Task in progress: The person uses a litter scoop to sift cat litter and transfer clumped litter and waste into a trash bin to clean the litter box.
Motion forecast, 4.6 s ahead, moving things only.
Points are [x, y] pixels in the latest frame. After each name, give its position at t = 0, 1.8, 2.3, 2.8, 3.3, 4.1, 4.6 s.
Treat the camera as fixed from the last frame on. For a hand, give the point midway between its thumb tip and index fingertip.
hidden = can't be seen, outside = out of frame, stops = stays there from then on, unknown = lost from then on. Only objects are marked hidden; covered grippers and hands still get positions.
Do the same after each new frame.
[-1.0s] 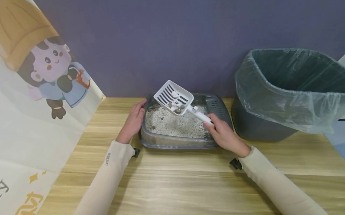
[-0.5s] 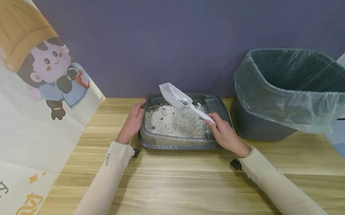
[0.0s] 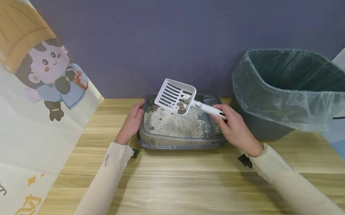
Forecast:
white slotted litter scoop: [186, 100] hidden [188, 109] [182, 107] [165, 111] [174, 107] [180, 102]

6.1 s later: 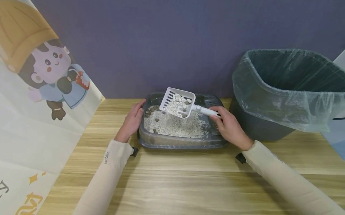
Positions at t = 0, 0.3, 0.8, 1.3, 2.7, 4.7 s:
white slotted litter scoop: [188, 106] [184, 108] [183, 110] [188, 109] [185, 115] hidden
right hand: [212, 113] [211, 117] [211, 120] [213, 115] [211, 120] unknown

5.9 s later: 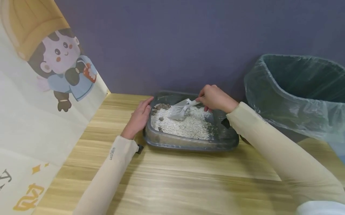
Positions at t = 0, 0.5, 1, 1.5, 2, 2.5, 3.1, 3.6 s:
white slotted litter scoop: [182, 109] [178, 108] [173, 115] [172, 115] [176, 114] [188, 104] [192, 105] [196, 106]
right hand: [199, 102] [195, 104] [191, 116] [191, 116] [197, 117] [211, 115] [219, 117] [221, 115]

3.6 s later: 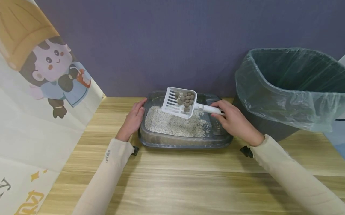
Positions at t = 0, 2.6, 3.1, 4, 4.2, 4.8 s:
white slotted litter scoop: [189, 105] [309, 36] [199, 116] [179, 127] [175, 126] [170, 124]
right hand: [213, 112] outside [225, 112] [199, 129] [195, 128] [190, 124]

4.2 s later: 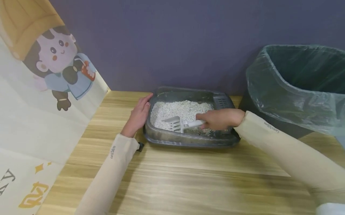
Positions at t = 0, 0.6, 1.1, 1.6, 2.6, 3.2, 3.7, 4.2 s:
white slotted litter scoop: [180, 124] [175, 122] [175, 120] [178, 111] [189, 90] [191, 99] [194, 96] [197, 90]
right hand: [201, 127] [195, 123] [195, 120] [202, 112] [217, 104] [219, 105] [220, 104] [228, 97]

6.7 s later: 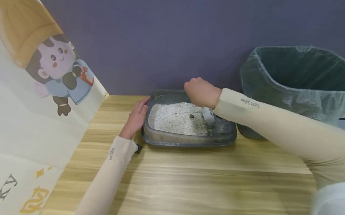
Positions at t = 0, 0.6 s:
white slotted litter scoop: [208, 114] [203, 103]
right hand: [193, 95] [207, 81]

